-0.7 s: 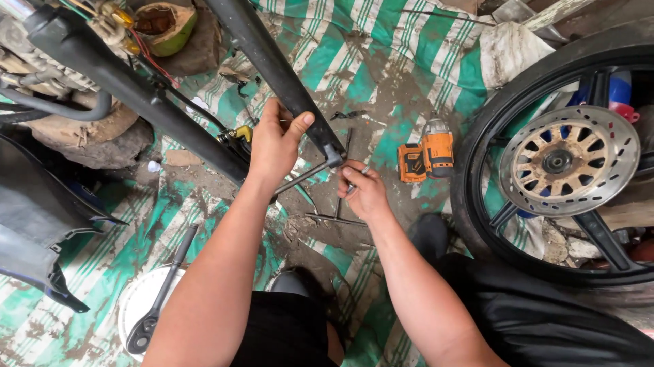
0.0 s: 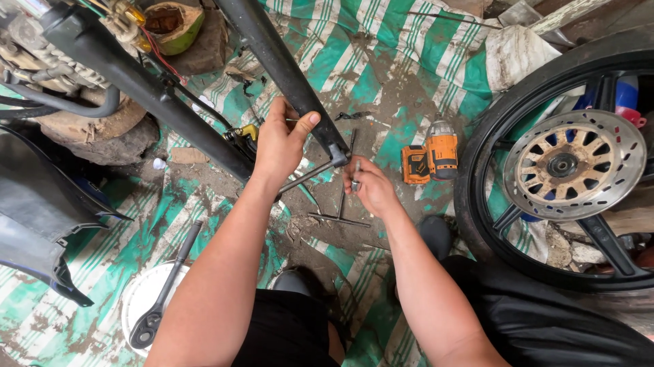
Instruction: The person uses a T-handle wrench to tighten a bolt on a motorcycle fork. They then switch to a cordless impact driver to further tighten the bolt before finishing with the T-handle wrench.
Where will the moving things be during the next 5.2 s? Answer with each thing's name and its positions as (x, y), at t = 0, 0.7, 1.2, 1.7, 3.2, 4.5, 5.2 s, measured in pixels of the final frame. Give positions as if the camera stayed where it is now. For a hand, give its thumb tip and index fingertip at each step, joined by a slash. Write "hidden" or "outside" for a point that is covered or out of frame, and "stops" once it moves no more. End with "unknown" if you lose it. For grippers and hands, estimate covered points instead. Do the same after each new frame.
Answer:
small metal hex bit tool: (356, 180) (350, 179) (352, 176) (350, 175) hidden hidden (343, 176)
right hand: (354, 174)/(346, 162) (345, 168)/(347, 161) (345, 164)/(354, 166) (347, 162)/(355, 161) (337, 162)/(342, 175) (330, 171)/(337, 181) (331, 172)/(341, 176)

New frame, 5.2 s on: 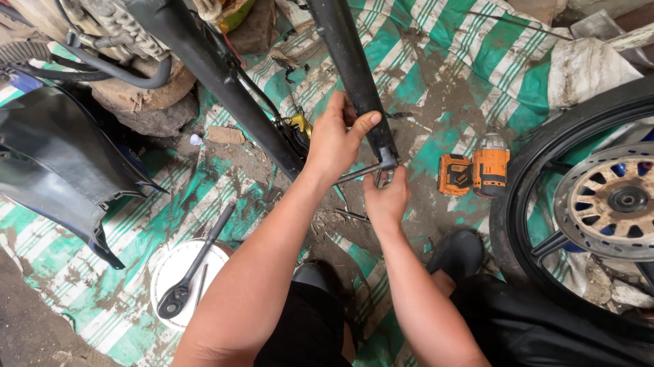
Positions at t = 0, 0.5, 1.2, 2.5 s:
right hand: (373, 172)/(383, 178) (380, 169)/(385, 188) (383, 163)/(380, 183) (385, 165)/(387, 183)

